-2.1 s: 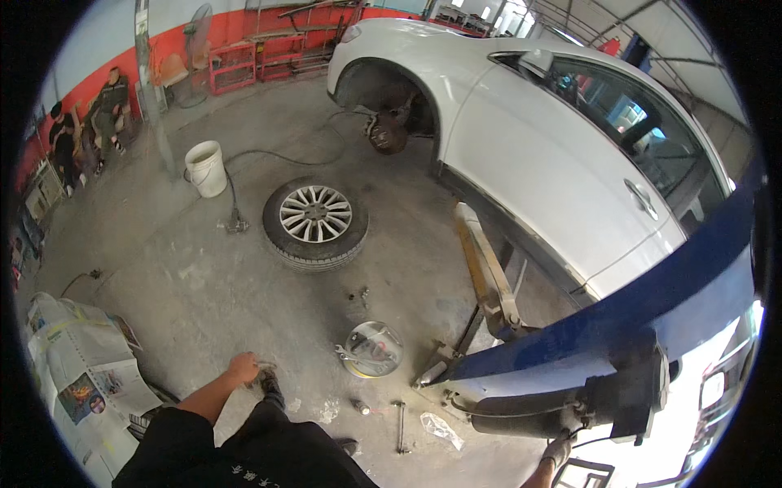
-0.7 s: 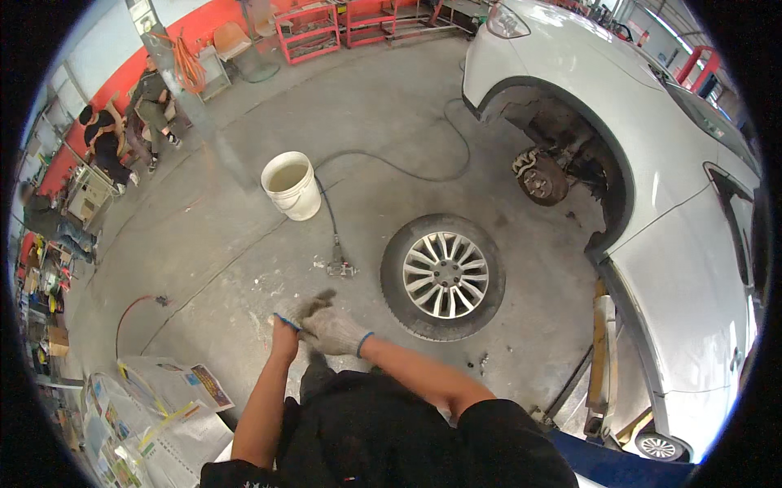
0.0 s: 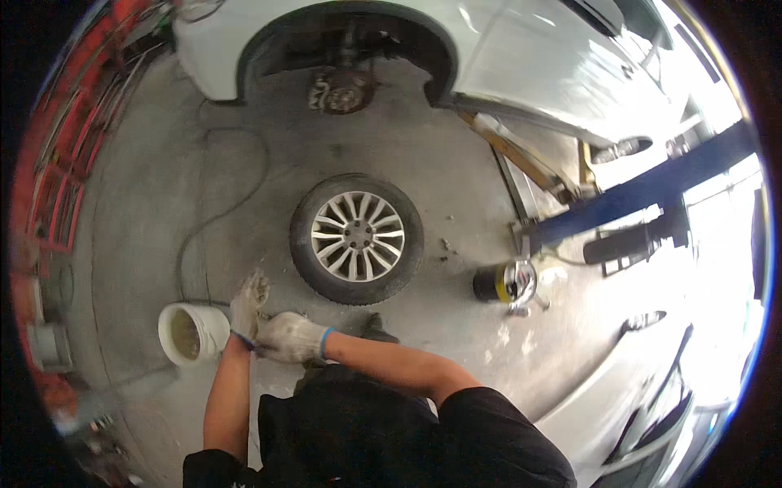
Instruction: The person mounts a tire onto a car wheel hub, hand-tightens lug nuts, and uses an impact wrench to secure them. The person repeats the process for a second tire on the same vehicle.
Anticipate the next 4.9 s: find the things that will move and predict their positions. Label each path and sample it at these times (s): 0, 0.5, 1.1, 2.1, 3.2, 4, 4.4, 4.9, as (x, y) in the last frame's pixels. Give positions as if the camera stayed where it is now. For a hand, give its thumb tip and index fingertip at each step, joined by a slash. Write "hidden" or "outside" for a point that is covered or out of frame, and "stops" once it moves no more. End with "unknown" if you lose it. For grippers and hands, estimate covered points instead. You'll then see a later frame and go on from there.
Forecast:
car wheel with silver alloy rim: (357, 238) (357, 238) (352, 238) (330, 199) (375, 210) (358, 210) (334, 183) (317, 162)
left hand: (253, 279)/(258, 276) (182, 293)/(180, 304) (175, 239)/(170, 247) (294, 199)/(278, 208) (393, 201)/(401, 181) (366, 174)/(369, 165) (328, 142)/(320, 133) (271, 133)/(259, 137)
right hand: (261, 357)/(265, 348) (359, 289)/(360, 294) (343, 270)/(355, 273) (357, 216)/(353, 220) (442, 231)/(453, 233) (390, 266)/(405, 272) (367, 235)/(388, 246) (339, 151)/(361, 146)

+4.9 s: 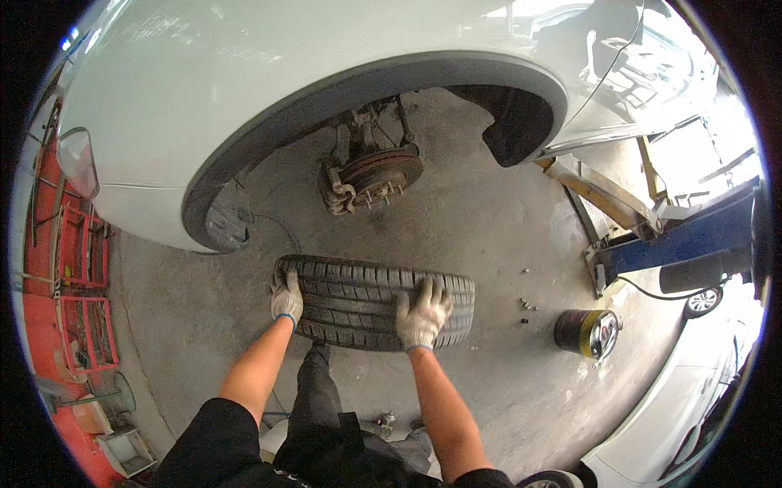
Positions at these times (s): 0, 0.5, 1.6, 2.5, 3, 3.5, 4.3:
car wheel with silver alloy rim: (373, 303) (392, 294) (367, 247) (374, 261) (376, 233) (377, 230) (382, 226)
left hand: (293, 272)/(278, 269) (322, 298)/(296, 307) (283, 255)/(271, 264) (370, 307)/(364, 304) (384, 292)/(384, 284) (412, 261)/(406, 256) (425, 252)/(423, 247)
right hand: (404, 297)/(432, 279) (448, 263)/(460, 247) (400, 221)/(420, 209) (454, 267)/(453, 270) (388, 314)/(393, 300) (380, 289)/(380, 289) (388, 279)/(386, 278)

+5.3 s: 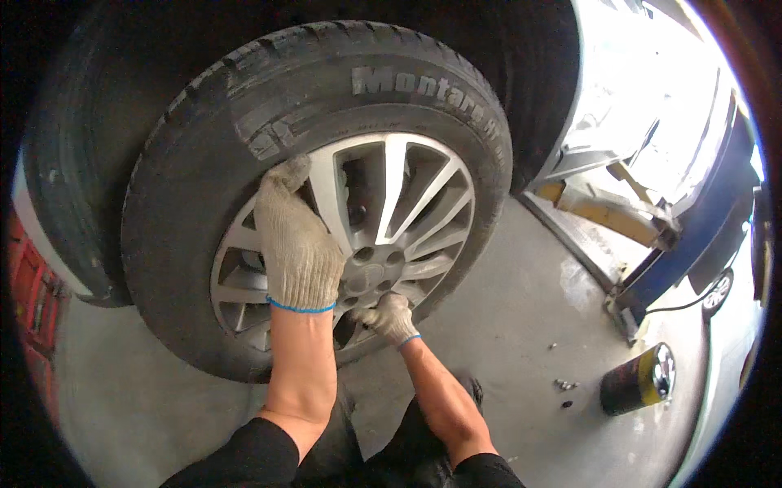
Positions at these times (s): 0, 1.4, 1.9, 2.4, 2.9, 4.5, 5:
car wheel with silver alloy rim: (328, 207) (308, 201) (317, 217) (306, 211) (294, 213) hidden hidden
left hand: (298, 167)/(307, 157) (358, 145)/(363, 123) (353, 145)/(359, 132) (339, 178)/(325, 147) (333, 203)/(322, 179) unknown
right hand: (348, 317)/(368, 311) (323, 299)/(336, 295) (312, 300)/(327, 304) (303, 315)/(314, 303) (306, 318)/(313, 310) (547, 369)/(559, 376) (544, 384)/(551, 389)

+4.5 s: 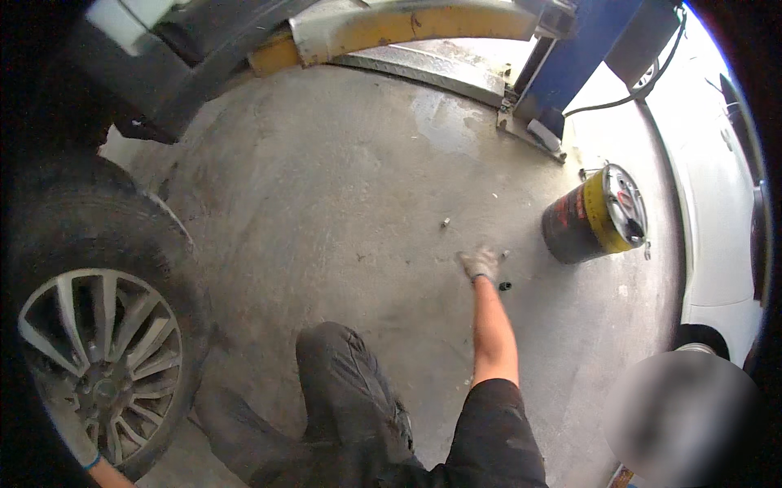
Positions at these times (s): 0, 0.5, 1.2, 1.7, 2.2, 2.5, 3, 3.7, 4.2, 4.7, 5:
car wheel with silver alloy rim: hidden hidden (84, 343) (76, 327) stops
handful of silver lug nuts: (481, 255) (478, 267) (442, 224) (426, 265) (261, 329) (271, 332) (210, 362) (209, 407) (201, 426) (171, 449) (183, 445)
dark metal socket: (505, 287) (505, 287) (505, 287) (505, 287) (505, 287) (505, 287) (501, 299) (178, 405) (166, 433) (154, 440) (152, 442)
right hand: (457, 252)/(479, 248) (467, 263)/(480, 263) (436, 226)/(436, 224) (416, 269)/(418, 259) (251, 349)/(239, 305) (275, 336)/(272, 288) (490, 299)/(491, 295) (221, 369)/(214, 350) (202, 399)/(196, 377) (195, 413)/(187, 386) (198, 418)/(185, 390)

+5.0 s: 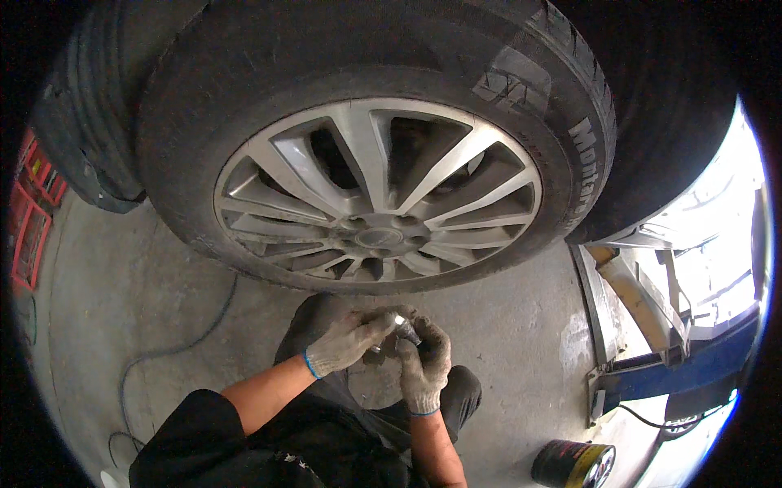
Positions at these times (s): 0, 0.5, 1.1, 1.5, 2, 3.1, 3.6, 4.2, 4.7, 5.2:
handful of silver lug nuts: (375, 345) (374, 342) (376, 345) (371, 302) (350, 312) (351, 306) (349, 307) (341, 310) (335, 305) (343, 303)
dark metal socket: (411, 334) (412, 335) (407, 333) (406, 284) (407, 228) (408, 225) (405, 226) (410, 228) (400, 277) (372, 310)
silver lug nut: (398, 321) (399, 319) (397, 320) (403, 266) hidden hidden hidden hidden (406, 221) (406, 221)
left hand: (381, 336)/(394, 308) (376, 340)/(393, 313) (394, 322)/(404, 311) (388, 274)/(392, 271) (353, 281)/(366, 291) (351, 290)/(363, 290) (347, 286)/(364, 292) (340, 278)/(359, 285) (337, 273)/(351, 277) (354, 282)/(361, 282)
right hand: (402, 344)/(419, 322) (402, 343)/(422, 322) (395, 338)/(415, 316) (392, 295)/(419, 274) (395, 246)/(422, 226) (414, 226)/(417, 230) (412, 228)/(410, 237) (408, 221)/(405, 235) (389, 276)/(392, 290) (357, 319)/(375, 305)

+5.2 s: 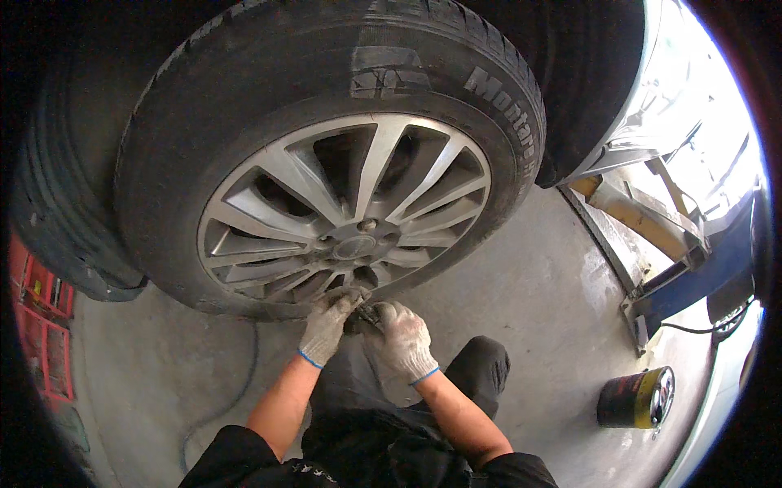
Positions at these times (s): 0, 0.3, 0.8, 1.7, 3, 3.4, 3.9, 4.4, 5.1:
handful of silver lug nuts: (348, 317) (347, 323) (336, 318) (335, 326) (334, 323) (336, 325) (347, 323) (353, 326) (352, 331)
dark metal socket: (370, 315) (370, 307) (368, 264) (370, 264) (371, 263) (373, 306) (370, 324) (391, 283) (394, 242)
silver lug nut: (359, 305) (362, 298) (367, 259) hidden hidden (366, 260) stops
silver lug nut: hidden hidden hidden hidden hidden (338, 305) (358, 316) (383, 273) (391, 238)
left hand: (351, 295)/(359, 294) (356, 309)/(349, 305) (330, 300)/(338, 307) (333, 301)/(338, 303) (328, 304)/(336, 300) (334, 302)/(342, 305) (349, 305)/(356, 300) (346, 300)/(354, 301) (345, 306)/(362, 309)
right hand: (367, 328)/(379, 310) (366, 321)/(381, 309) (357, 267)/(374, 272) (361, 267)/(375, 267) (372, 258)/(361, 267) (375, 309)/(370, 314) (372, 338)/(378, 317) (387, 298)/(398, 289) (393, 242)/(394, 257)

